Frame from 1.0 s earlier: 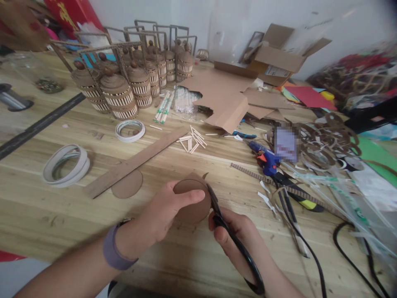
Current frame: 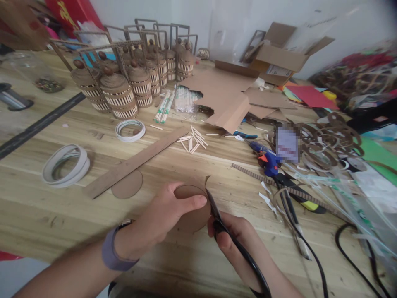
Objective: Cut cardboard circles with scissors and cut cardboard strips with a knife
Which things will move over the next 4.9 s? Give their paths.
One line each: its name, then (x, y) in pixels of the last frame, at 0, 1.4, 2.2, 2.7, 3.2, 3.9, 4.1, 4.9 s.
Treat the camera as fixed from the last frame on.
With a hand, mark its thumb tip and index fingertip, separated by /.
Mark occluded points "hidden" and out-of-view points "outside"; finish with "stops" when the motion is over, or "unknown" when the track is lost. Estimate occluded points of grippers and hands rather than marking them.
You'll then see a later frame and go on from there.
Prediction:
left hand: (208, 197)/(204, 191) (208, 196)/(206, 189) (207, 200)/(208, 194) (208, 199)/(202, 188) (207, 200)/(208, 190) (208, 203)/(210, 198) stops
right hand: (220, 236)/(215, 242) (216, 235)/(220, 245) (220, 238)/(217, 244) (223, 245)/(217, 247) (227, 243)/(209, 243) (224, 238)/(211, 244) (223, 240)/(216, 248) (225, 246)/(211, 246)

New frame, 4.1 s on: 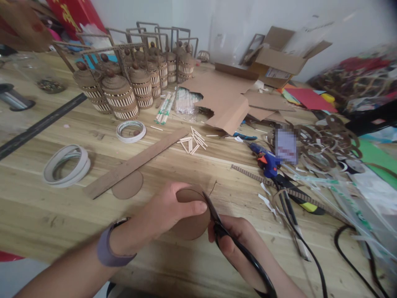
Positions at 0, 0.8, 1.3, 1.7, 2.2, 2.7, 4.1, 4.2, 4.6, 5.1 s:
brown cardboard circle: (192, 214) (190, 216) (190, 216) (189, 217) (190, 217) (191, 204) (192, 209) stops
left hand: (209, 205)/(210, 198) (209, 206)/(210, 201) (209, 209)/(210, 204) (208, 210)/(212, 205) (209, 211)/(214, 204) (208, 195)/(205, 192) (209, 201)/(208, 200) (209, 201)/(207, 200) (209, 201)/(207, 196) (209, 203)/(207, 195)
right hand: (223, 240)/(215, 249) (224, 246)/(210, 246) (224, 248)/(207, 243) (222, 243)/(213, 249) (224, 244)/(215, 249) (212, 240)/(205, 236) (221, 238)/(214, 243) (221, 239)/(214, 243) (219, 238)/(216, 244) (220, 237)/(217, 246)

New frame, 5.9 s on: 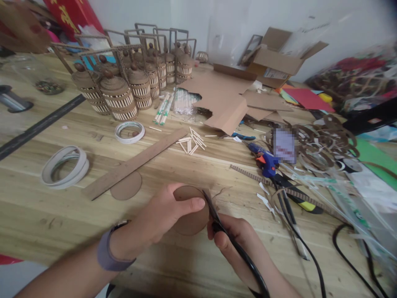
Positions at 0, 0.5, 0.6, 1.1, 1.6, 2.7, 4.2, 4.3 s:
left hand: (206, 202)/(206, 196) (206, 202)/(206, 196) (206, 202)/(206, 195) (206, 198)/(206, 195) (208, 204)/(209, 205) (208, 206)/(207, 209) (205, 211)/(202, 211) (205, 211)/(200, 212)
right hand: (216, 238)/(213, 245) (217, 237)/(216, 247) (217, 238)/(217, 247) (219, 246)/(211, 244) (220, 241)/(212, 243) (220, 245)/(216, 248) (216, 243)/(214, 248) (216, 244)/(217, 250)

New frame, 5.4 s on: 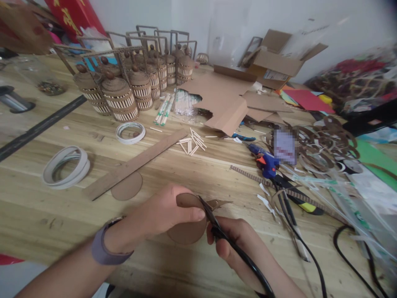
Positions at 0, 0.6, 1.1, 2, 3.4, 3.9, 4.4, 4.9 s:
brown cardboard circle: (187, 219) (187, 220) (192, 206) (191, 212) (189, 213) (189, 214) (189, 216) (188, 218)
left hand: (206, 215)/(204, 219) (208, 217)/(204, 219) (211, 199)/(208, 192) (209, 204)/(208, 203) (208, 207)/(209, 201) (209, 210)/(207, 204) (209, 214)/(207, 214) (208, 218)/(204, 216)
right hand: (217, 247)/(216, 250) (215, 248)/(220, 252) (210, 238)/(216, 242) (223, 241)/(213, 244) (221, 244)/(211, 246) (220, 244)/(216, 249) (219, 243)/(218, 247) (222, 248)/(212, 250)

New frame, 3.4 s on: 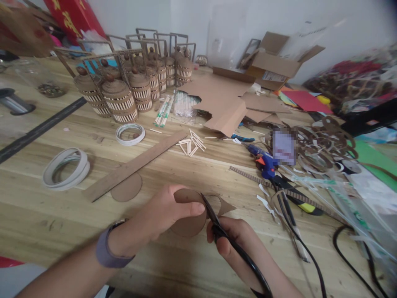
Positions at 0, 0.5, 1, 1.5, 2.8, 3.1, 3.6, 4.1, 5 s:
black scissors: (227, 238) (227, 237) (227, 236) (227, 238) (227, 240) (227, 241) (238, 230) (226, 215) (234, 202)
brown cardboard circle: (189, 214) (189, 215) (188, 217) (187, 219) (185, 220) (185, 220) (185, 199) (136, 186) (135, 178)
left hand: (208, 208)/(209, 202) (208, 210)/(206, 205) (209, 215)/(207, 215) (208, 219)/(204, 217) (206, 224)/(201, 221) (205, 223)/(199, 220) (194, 188)/(190, 178) (136, 180)/(141, 167) (136, 190)/(135, 186)
right hand: (220, 244)/(211, 247) (219, 245)/(215, 250) (218, 243)/(217, 248) (221, 248)/(212, 251) (218, 251)/(221, 255) (216, 251)/(224, 254) (219, 224)/(213, 224) (212, 208)/(218, 202) (221, 195)/(229, 194)

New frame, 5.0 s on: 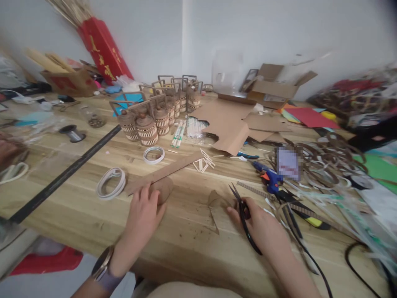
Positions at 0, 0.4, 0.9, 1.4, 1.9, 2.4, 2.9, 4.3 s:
black scissors: (244, 215) (230, 193) (228, 190) stops
thin jagged cardboard offcut: (217, 209) (215, 202) (198, 210) (216, 224) (233, 235) (231, 236) (240, 247) hidden
curved cardboard scrap: (282, 210) (276, 220) (268, 233) (250, 225) (243, 224) (258, 249) (242, 253) hidden
white paper scrap: (270, 213) (270, 213) (270, 213) (256, 206) (252, 210) (256, 238) (244, 235) hidden
left hand: (161, 202)/(159, 198) (214, 243)/(226, 223) (188, 231)/(192, 240) (226, 263)/(230, 254) (235, 275)/(247, 239) (254, 285)/(264, 242) (232, 276)/(242, 236) outside
right hand: (232, 208)/(239, 207) (231, 194)/(233, 186) (272, 226)/(267, 221) (264, 221)/(253, 214) (253, 229)/(247, 211) (270, 258)/(270, 261) (252, 250)/(243, 227) unknown

